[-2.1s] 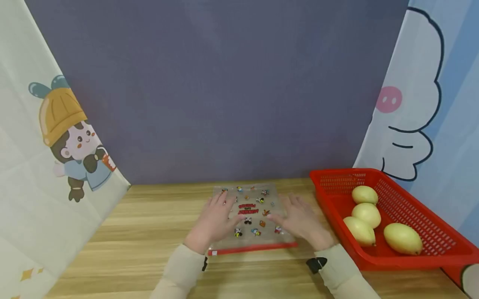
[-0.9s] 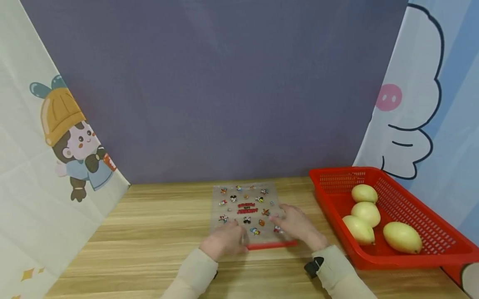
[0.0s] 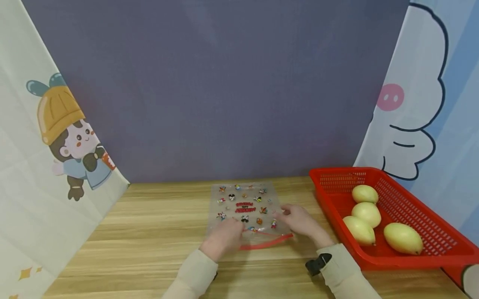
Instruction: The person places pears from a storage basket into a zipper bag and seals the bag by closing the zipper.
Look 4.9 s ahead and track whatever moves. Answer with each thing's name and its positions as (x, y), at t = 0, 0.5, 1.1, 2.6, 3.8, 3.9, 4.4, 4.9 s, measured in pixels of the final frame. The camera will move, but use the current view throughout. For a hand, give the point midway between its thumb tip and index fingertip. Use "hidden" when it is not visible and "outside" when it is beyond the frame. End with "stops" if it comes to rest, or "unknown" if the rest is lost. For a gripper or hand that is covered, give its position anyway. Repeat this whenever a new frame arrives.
clear printed zipper bag with red seal: (246, 215) (246, 215) (243, 206) (234, 214) (238, 211) stops
left hand: (242, 241) (239, 235) (238, 224) (252, 225) (227, 200) (226, 198) (226, 197) (227, 195)
right hand: (279, 212) (286, 213) (278, 203) (266, 217) (268, 223) (267, 223) (265, 223) (271, 206)

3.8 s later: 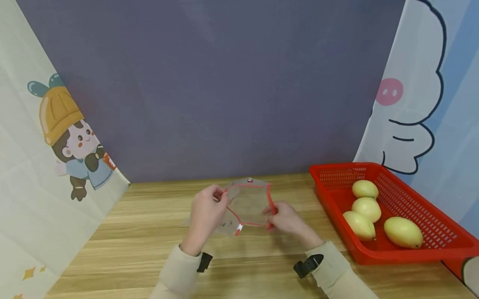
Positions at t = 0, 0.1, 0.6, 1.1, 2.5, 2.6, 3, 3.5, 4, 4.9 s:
left hand: (228, 197) (226, 195) (226, 194) (227, 192) (233, 188) (231, 188) (230, 188) (231, 188) (235, 188) (238, 188)
right hand: (268, 219) (268, 220) (265, 219) (271, 202) (271, 191) (269, 192) (269, 200) (283, 201) (309, 194) (341, 177)

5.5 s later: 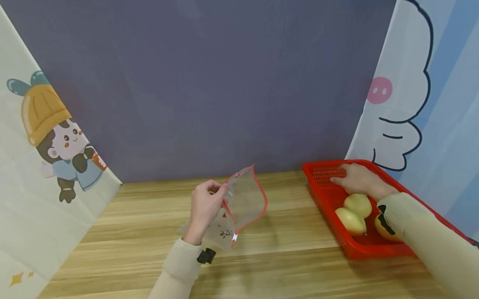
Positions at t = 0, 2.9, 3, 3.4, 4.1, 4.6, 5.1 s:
yellow pear: (358, 205) hidden (357, 203) (352, 194) (346, 185) (341, 178) (336, 176)

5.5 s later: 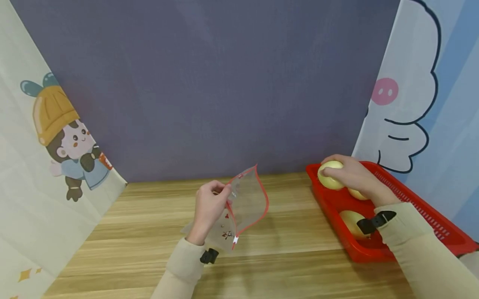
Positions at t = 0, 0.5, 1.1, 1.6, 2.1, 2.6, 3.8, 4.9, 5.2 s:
yellow pear: (332, 175) (326, 173) (315, 175) (304, 180) (293, 183) (279, 184) (256, 195) (249, 203) (249, 202)
right hand: (324, 169) (318, 168) (308, 170) (297, 175) (285, 178) (273, 180) (249, 195) (239, 204) (239, 203)

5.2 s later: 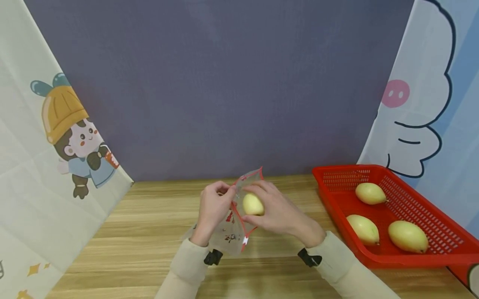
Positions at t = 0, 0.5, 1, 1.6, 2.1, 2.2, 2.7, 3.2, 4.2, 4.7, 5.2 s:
yellow pear: (254, 204) (243, 231) (241, 229) (240, 224) (239, 225) (239, 225) (238, 224) (235, 225) (234, 223) (237, 224) (239, 224)
left hand: (237, 191) (238, 191) (235, 189) (231, 183) (230, 181) (229, 181) (226, 180) (226, 179) (224, 176) (228, 177) (229, 177)
right hand: (244, 205) (251, 202) (263, 198) (286, 192) (310, 185) (314, 185) (336, 197) (351, 215) (358, 227) unknown

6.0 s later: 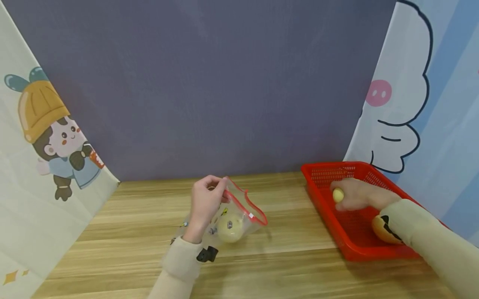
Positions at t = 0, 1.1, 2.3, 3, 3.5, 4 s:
yellow pear: (342, 195) (326, 183) (306, 179) (292, 185) (278, 194) (266, 201)
right hand: (338, 203) (319, 181) (300, 174) (286, 179) (272, 189) (259, 198)

